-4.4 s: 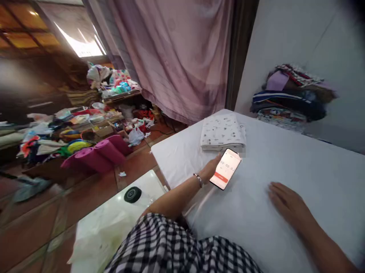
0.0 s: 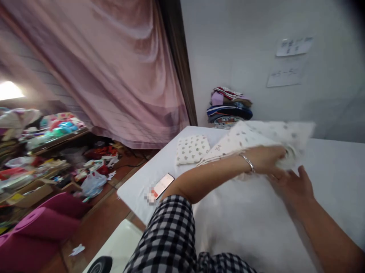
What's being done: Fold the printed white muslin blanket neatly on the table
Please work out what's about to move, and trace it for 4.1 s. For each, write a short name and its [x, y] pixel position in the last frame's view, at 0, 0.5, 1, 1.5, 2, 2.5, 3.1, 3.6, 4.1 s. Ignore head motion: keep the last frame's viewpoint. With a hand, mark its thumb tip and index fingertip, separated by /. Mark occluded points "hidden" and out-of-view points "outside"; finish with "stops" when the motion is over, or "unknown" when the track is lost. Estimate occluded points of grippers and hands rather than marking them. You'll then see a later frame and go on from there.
printed white muslin blanket: [259, 141] [282, 185] [282, 189] [274, 177] [293, 182] [279, 180] [297, 187] [293, 207] [288, 173]
left hand: [283, 170]/[287, 160] [266, 181]/[271, 168] [259, 154]/[264, 151] [221, 127]/[225, 125] [221, 135]/[220, 137] [244, 191]/[244, 190] [237, 156]/[238, 159] [239, 219]/[244, 194] [272, 129]/[267, 125]

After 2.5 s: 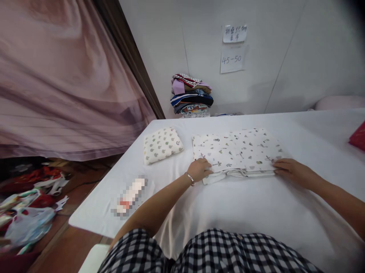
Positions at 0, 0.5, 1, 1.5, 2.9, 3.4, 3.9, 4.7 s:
printed white muslin blanket: [237, 153] [247, 155] [246, 171] [240, 147] [265, 165] [261, 168] [245, 133] [230, 139]
left hand: [213, 171]/[212, 170] [200, 142]/[202, 145] [209, 197]/[211, 174] [224, 112]/[220, 109] [215, 161]/[213, 157] [203, 156]/[201, 154] [180, 138]/[177, 140] [242, 172]/[245, 171]
right hand: [275, 172]/[272, 168] [297, 148]/[291, 146] [294, 177]/[306, 186] [282, 108]/[278, 109] unknown

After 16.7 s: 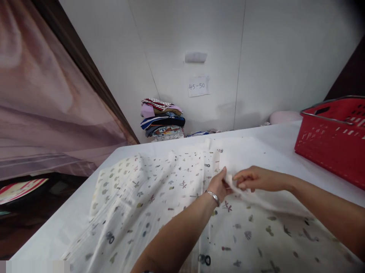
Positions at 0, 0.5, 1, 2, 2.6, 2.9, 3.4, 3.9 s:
printed white muslin blanket: [200, 201] [189, 198] [184, 214] [177, 217] [175, 228] [175, 227] [174, 228] [180, 224]
left hand: [229, 169]/[232, 173] [223, 195]/[219, 181] [200, 185]/[200, 180] [190, 195]/[202, 192] [183, 201]/[204, 191] [181, 201]/[203, 192] [187, 201]/[200, 189] [230, 196]/[215, 175]

